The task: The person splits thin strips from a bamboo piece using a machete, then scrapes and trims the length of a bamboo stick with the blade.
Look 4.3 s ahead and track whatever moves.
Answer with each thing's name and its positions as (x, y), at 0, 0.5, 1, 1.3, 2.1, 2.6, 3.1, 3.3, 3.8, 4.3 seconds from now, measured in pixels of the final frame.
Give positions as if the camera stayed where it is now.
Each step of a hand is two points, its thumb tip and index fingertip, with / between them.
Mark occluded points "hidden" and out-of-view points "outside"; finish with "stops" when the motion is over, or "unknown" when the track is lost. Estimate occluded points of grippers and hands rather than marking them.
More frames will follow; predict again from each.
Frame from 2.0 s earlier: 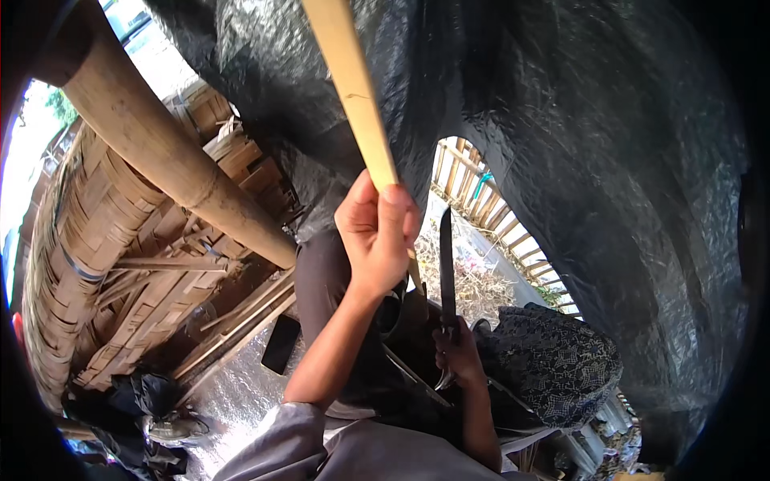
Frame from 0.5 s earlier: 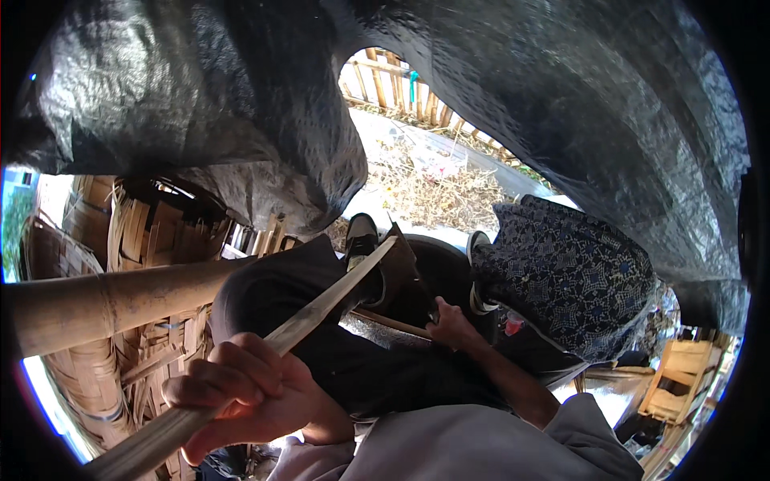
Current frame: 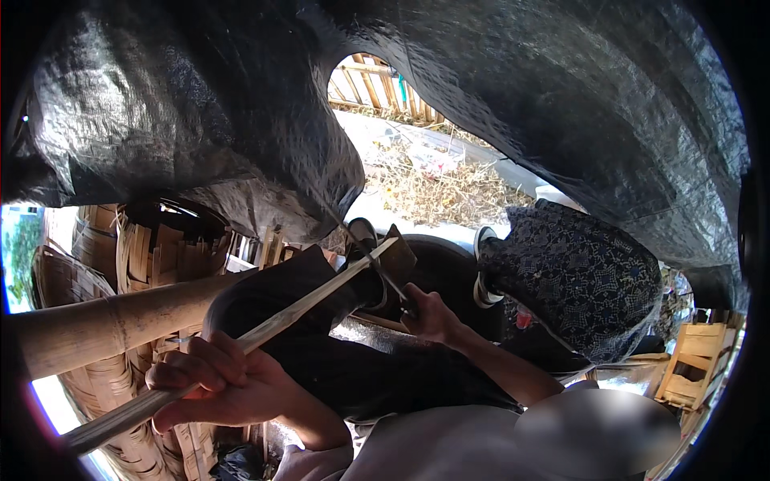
long bamboo strip: (265, 332) (248, 319) (244, 282) (238, 286) (248, 294) (248, 289) (256, 281) (239, 287) (244, 286) (234, 287)
machete: (373, 262) (398, 242) (320, 235) (353, 246) (363, 260) (341, 262) (387, 252) (340, 234) (381, 238) (395, 244)
left hand: (161, 431)/(183, 382) (141, 388)/(173, 343) (126, 336)/(170, 299) (123, 344)/(174, 308) (125, 373)/(175, 332) (124, 364)/(177, 326) (128, 354)/(168, 305) (120, 350)/(157, 310) (119, 348)/(158, 299) (113, 345)/(153, 303)
right hand: (404, 316)/(406, 299) (425, 294)/(427, 283) (384, 320)/(386, 297) (383, 313)/(394, 290) (394, 318)/(396, 297) (382, 318)/(379, 293) (403, 299)/(402, 285) (380, 310)/(378, 290) (403, 296)/(404, 286) (412, 298)/(410, 282)

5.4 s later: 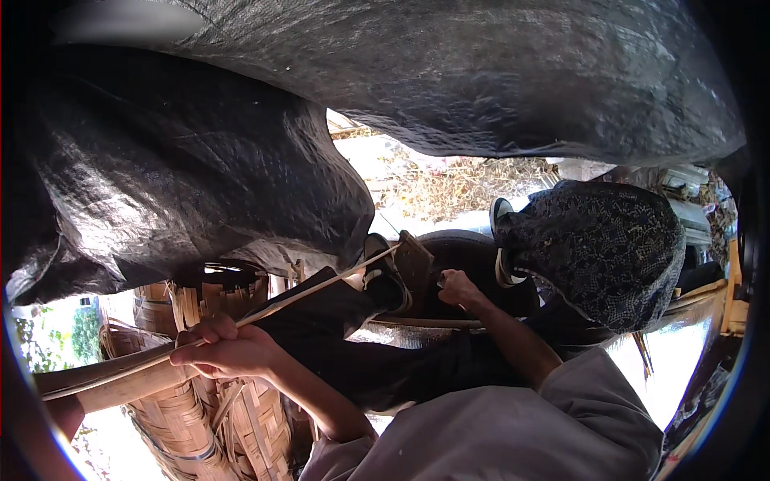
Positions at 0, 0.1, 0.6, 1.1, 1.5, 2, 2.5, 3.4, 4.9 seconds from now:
long bamboo strip: (250, 319) (251, 319) (247, 315) (243, 316) (243, 314) (245, 321) (255, 322) (250, 310) (261, 334)
machete: (411, 255) (404, 250) (412, 247) (402, 258) (400, 253) (306, 283) (370, 267) (388, 261) (352, 271)
left hand: (169, 364)/(206, 344) (170, 363)/(208, 346) (164, 354)/(200, 339) (166, 354)/(203, 342) (168, 353)/(204, 337) (171, 363)/(206, 346) (178, 368)/(212, 349) (169, 345)/(204, 336) (177, 378)/(221, 375)
right hand: (444, 291)/(444, 283) (437, 291)/(437, 281) (453, 288)/(451, 278) (436, 290)/(435, 281) (427, 289)/(425, 281) (372, 338)/(357, 316) (411, 317)/(403, 304) (411, 301)/(409, 291) (389, 317)/(400, 307)

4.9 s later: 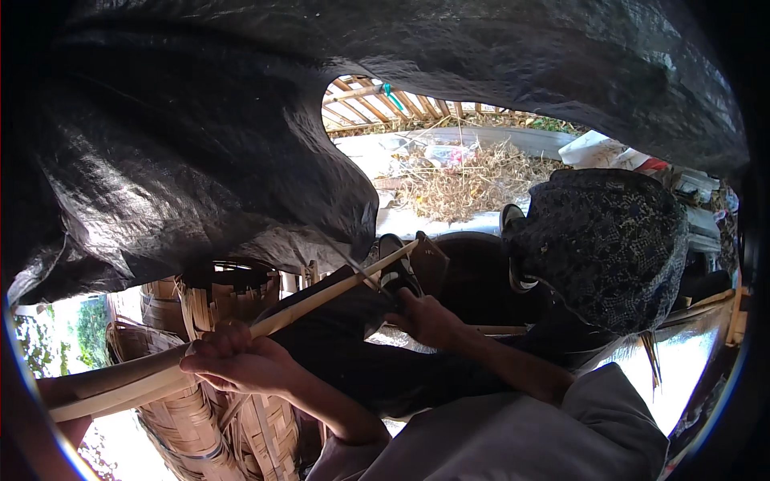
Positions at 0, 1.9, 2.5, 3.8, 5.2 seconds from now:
long bamboo strip: (265, 326) (295, 347) (287, 342) (274, 343) (271, 345)
machete: (359, 269) (374, 278) (423, 275) (359, 283) (387, 265)
left hand: (180, 365)/(223, 364) (191, 416)/(236, 392) (195, 366)/(235, 377) (181, 348)/(224, 376) (180, 358)/(225, 384)
right hand: (394, 315)/(404, 306) (427, 319)/(429, 321) (444, 307)/(445, 303) (402, 324)/(406, 324) (415, 298)/(415, 310)

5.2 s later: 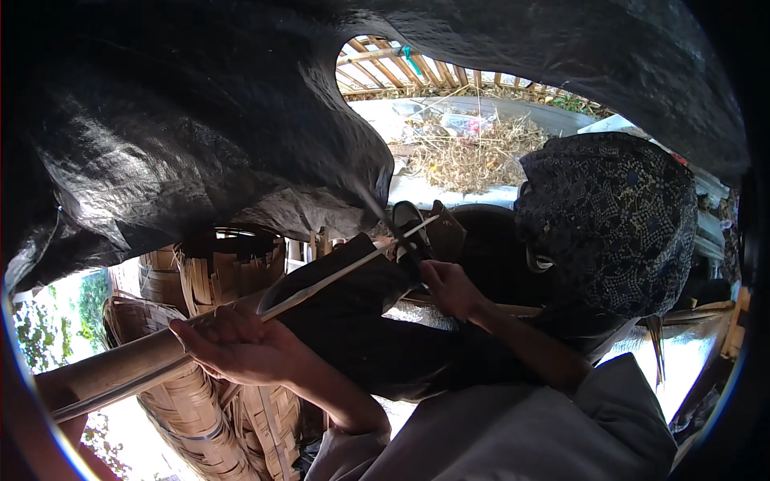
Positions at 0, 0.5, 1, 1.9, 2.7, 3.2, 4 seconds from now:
machete: (395, 232) (355, 233) (390, 237) (361, 240) (342, 249) (411, 237) (425, 219)
left hand: (174, 328)/(221, 356) (177, 332)/(223, 361) (176, 333)/(221, 357) (176, 337)/(219, 356) (176, 330)/(217, 355) (178, 331)/(219, 349) (182, 316)/(220, 336)
right hand: (423, 267)/(423, 280) (406, 273)/(413, 283) (422, 270)/(423, 279) (412, 280)/(420, 289) (406, 289)/(414, 296) (435, 268)/(437, 284) (449, 252)/(452, 275)

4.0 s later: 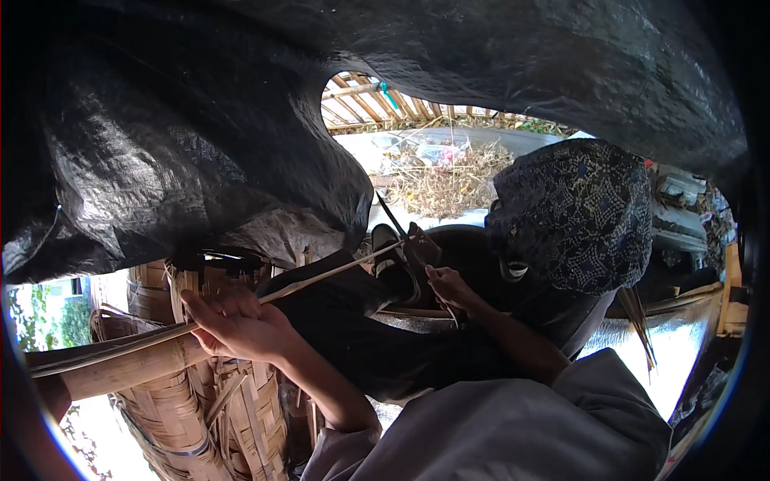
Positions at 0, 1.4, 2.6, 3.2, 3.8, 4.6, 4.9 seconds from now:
long bamboo strip: (267, 298) (282, 309) (228, 228) (204, 240) (201, 249) (218, 225) (219, 224)
machete: (404, 238) (360, 260) (382, 217) (422, 244) (388, 189) (388, 184) (408, 231)
left hand: (185, 297)/(219, 318) (173, 376)/(238, 333) (178, 221)/(194, 204) (163, 224)/(177, 210) (158, 238)/(175, 227) (168, 222)/(180, 211) (171, 217)/(183, 210)
right hand: (428, 267)/(432, 289) (408, 290)/(413, 299) (424, 260)/(430, 270) (446, 265)/(453, 275) (418, 228)/(426, 243) (418, 236)/(420, 242) (427, 258)/(435, 269)

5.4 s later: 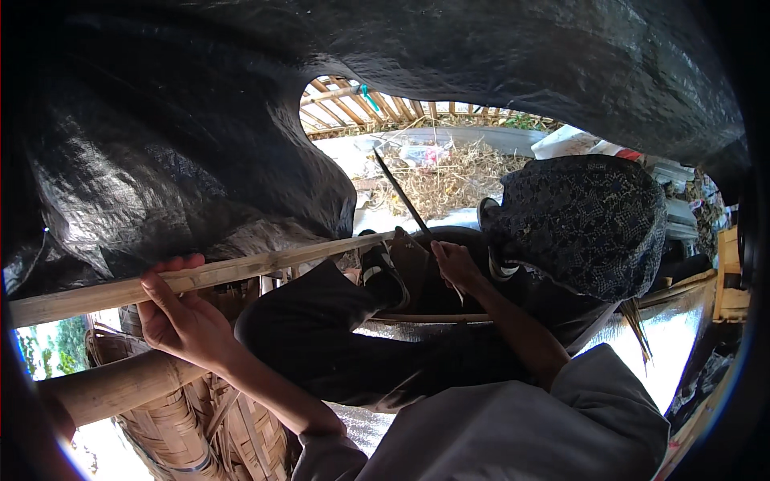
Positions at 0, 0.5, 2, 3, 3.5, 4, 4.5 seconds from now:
long bamboo strip: (211, 274) (208, 276) (231, 317) (209, 227) (209, 126) (226, 30) outside
machete: (409, 207) (405, 207) (355, 238) (395, 200) (437, 223) hidden (321, 45)
left hand: (145, 281)/(162, 266) (139, 283)/(158, 267) (152, 357)/(179, 340) (149, 192)/(210, 212) (247, 123)/(272, 130) (272, 88)/(293, 99) (340, 87)/(354, 83)
right hand: (433, 243)/(435, 260) (431, 243)/(432, 260) (399, 276)/(402, 283) (419, 254)/(433, 240) (451, 266)/(454, 257) (490, 81)/(489, 3) (441, 49)/(445, 40)

